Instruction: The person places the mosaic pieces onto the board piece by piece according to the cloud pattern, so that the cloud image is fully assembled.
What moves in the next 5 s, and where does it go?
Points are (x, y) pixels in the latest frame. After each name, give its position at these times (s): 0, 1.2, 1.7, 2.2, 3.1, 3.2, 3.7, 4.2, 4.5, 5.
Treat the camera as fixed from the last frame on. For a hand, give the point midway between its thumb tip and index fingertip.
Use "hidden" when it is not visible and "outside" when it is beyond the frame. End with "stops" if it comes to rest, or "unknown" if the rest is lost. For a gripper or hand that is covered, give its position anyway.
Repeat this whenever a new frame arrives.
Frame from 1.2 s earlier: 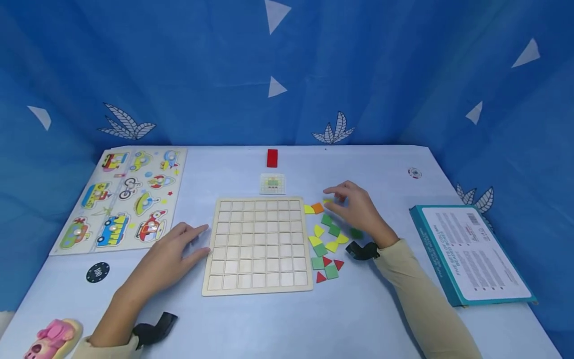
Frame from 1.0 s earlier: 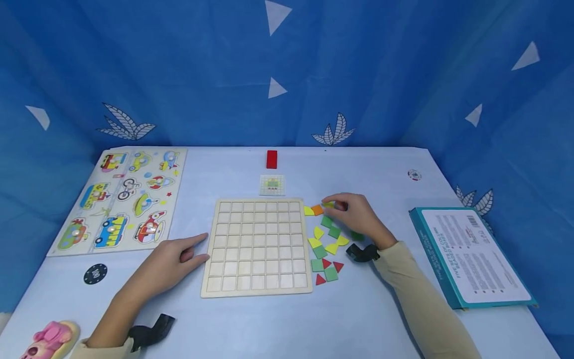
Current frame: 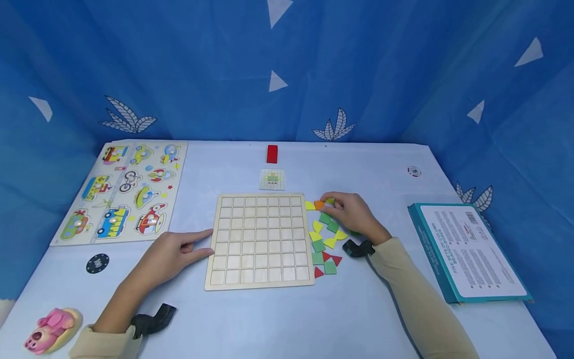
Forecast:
orange square tile: (319, 204) (290, 203) (267, 211) (262, 212) stops
right hand: (320, 207) (291, 205) (266, 213) (261, 214) (293, 199) (310, 196) (333, 200) (322, 203) (326, 198) (325, 205)

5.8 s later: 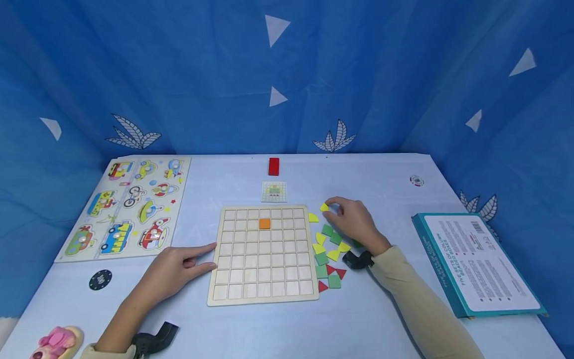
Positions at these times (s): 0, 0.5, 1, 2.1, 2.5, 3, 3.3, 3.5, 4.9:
yellow quarter-circle tile: (325, 207) (322, 209) (317, 212) (276, 222) stops
right hand: (324, 210) (320, 212) (314, 215) (273, 225) (274, 227) (280, 225) (311, 215) (329, 228) (343, 251)

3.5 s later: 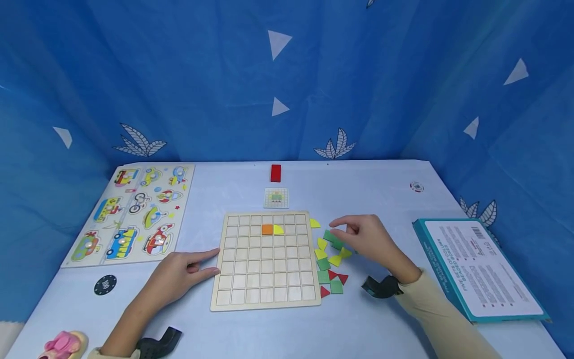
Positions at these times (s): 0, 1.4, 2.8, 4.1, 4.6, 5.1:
yellow quarter-circle tile: (345, 253) (345, 250) (346, 250) (347, 251) (319, 243) (294, 239)
right hand: (331, 232) (345, 256) (345, 255) (347, 257) (317, 251) (291, 245)

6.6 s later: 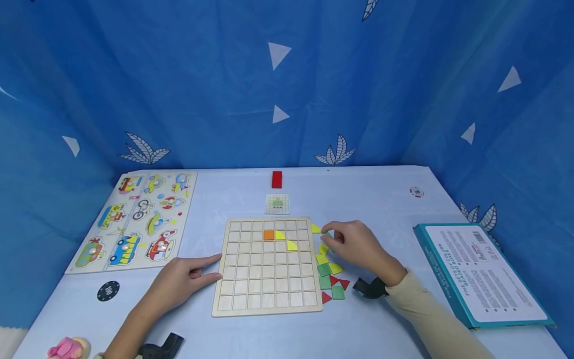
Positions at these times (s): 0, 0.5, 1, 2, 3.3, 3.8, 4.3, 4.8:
yellow quarter-circle tile: (335, 268) (335, 268) (335, 268) (344, 264) (334, 262) (300, 260) (293, 257) (292, 256)
right hand: (321, 240) (337, 269) (333, 274) (344, 271) (329, 268) (295, 265) (288, 262) (288, 261)

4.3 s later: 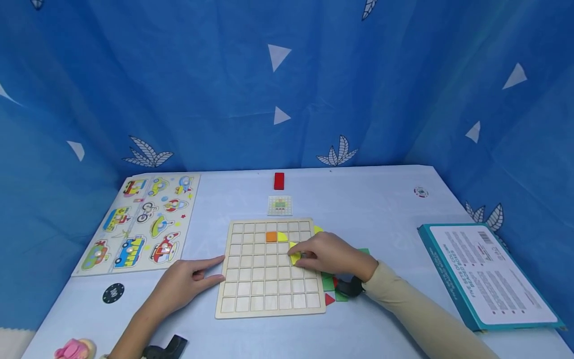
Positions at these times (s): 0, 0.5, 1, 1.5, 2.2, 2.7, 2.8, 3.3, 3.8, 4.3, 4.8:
yellow quarter-circle tile: (326, 251) (326, 251) (326, 251) (326, 251) (326, 251) (331, 253) (331, 253) (330, 253) (307, 242) (268, 235) (259, 236)
right hand: (290, 264) (290, 262) (299, 255) (332, 251) (324, 256) (328, 259) (329, 260) (331, 258) (307, 247) (267, 239) (258, 241)

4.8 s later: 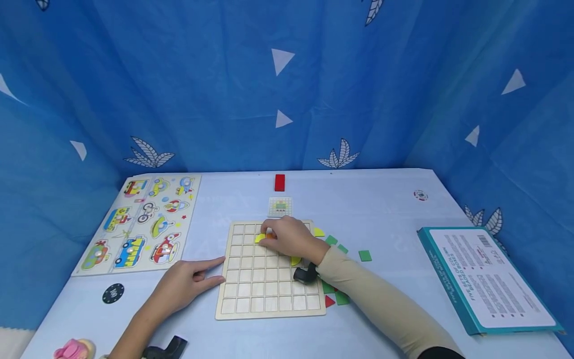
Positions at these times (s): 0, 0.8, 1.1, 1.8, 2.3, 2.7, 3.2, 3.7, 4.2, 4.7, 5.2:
yellow quarter-circle tile: (319, 232) (319, 232) (319, 232) (318, 233) (321, 231) (321, 231) (315, 229) (277, 239) (254, 248) (247, 250) (248, 251)
right hand: (259, 242) (307, 227) (325, 231) (315, 236) (320, 233) (324, 234) (317, 233) (278, 241) (254, 251) (247, 252) (257, 245)

